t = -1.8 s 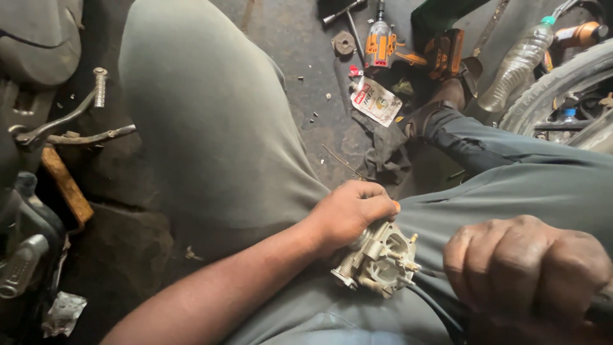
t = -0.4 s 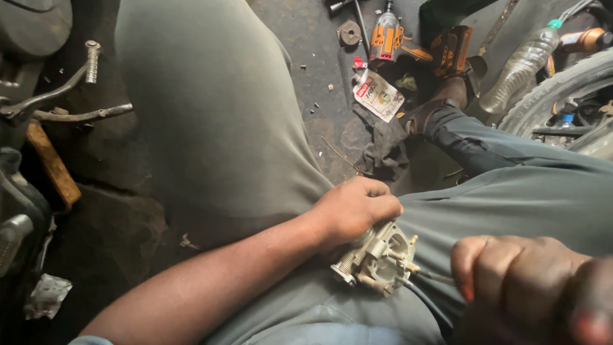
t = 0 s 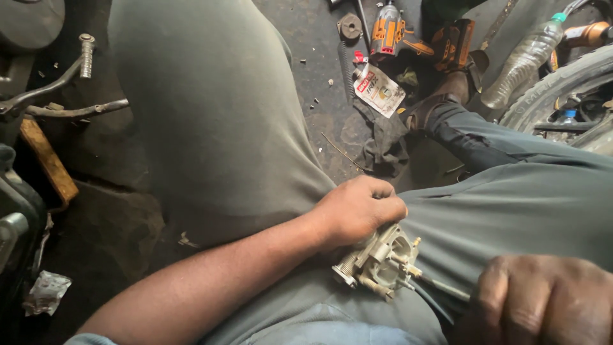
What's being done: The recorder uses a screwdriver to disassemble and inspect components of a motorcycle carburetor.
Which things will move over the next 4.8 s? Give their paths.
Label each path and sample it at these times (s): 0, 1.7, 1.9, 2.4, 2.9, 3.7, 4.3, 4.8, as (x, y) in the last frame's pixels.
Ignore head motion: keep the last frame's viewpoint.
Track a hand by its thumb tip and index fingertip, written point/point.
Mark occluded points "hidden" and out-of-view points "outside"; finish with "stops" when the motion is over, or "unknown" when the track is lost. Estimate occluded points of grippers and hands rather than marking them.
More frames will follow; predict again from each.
metal carburetor body: (380, 259) (377, 264) (377, 263) (377, 260) (375, 261) (385, 244) (382, 100) (371, 89)
black-handled screwdriver: (469, 298) (461, 316) (460, 315) (457, 307) (464, 317) (494, 292) (449, 104) (421, 92)
left hand: (400, 210)/(391, 215) (399, 213)/(396, 220) (399, 214)/(394, 222) (397, 212)/(394, 221) (391, 208)/(389, 218) (393, 192)/(397, 204) (355, 46)/(367, 60) (334, 39)/(350, 47)
right hand: (593, 342)/(586, 338) outside/(567, 336) (529, 344)/(554, 333) (525, 321)/(543, 324) (530, 294)/(535, 320) (579, 334)/(537, 310) (428, 121)/(420, 92) (398, 112)/(409, 63)

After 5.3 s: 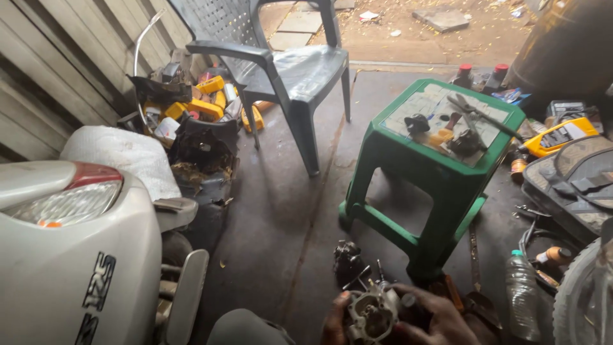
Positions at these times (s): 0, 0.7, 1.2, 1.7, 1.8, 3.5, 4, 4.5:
metal carburetor body: (372, 314) (367, 313) (363, 306) (382, 310) (386, 304) (260, 263) (288, 323) outside
black-handled screwdriver: (408, 303) (407, 300) (398, 297) (420, 291) (426, 288) outside (575, 285) (428, 319)
left hand: (343, 291)/(365, 292) (338, 294)/(363, 287) (341, 301)/(339, 280) (360, 308)/(356, 283) (357, 304)/(358, 281) (216, 276)/(243, 263) (249, 318)/(276, 285) (324, 333)/(349, 303)
right hand: (398, 328)/(391, 286) (396, 322)/(390, 283) (402, 309)/(381, 294) (415, 302)/(400, 301) (418, 301)/(403, 295) outside/(601, 311) (559, 268)/(553, 276) (421, 343)/(410, 309)

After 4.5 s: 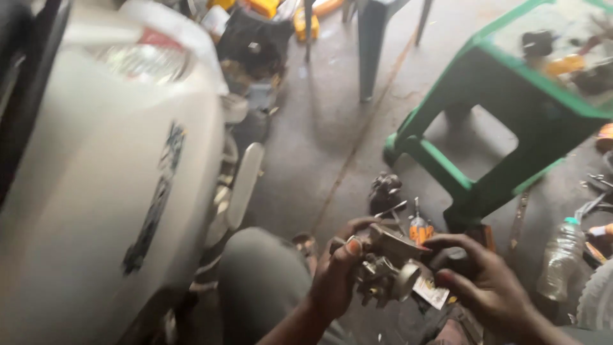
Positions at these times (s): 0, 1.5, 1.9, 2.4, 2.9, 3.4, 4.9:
metal carburetor body: (385, 265) hidden hidden hidden (347, 246) (358, 246) (300, 290)
black-handled screwdriver: (452, 261) outside (603, 84) outside (608, 91) (567, 80) (369, 270)
yellow plastic carburetor float: (532, 70) (532, 70) (532, 70) (532, 70) (532, 70) (591, 52) outside
metal carburetor float bowl: (571, 82) (571, 82) (605, 72) outside (605, 82) outside hidden
right hand: (439, 279)/(434, 249) (577, 110)/(600, 91) (567, 92)/(608, 66) (589, 78)/outside (575, 93)/outside (537, 86)/(577, 59) (340, 290)/(326, 238)

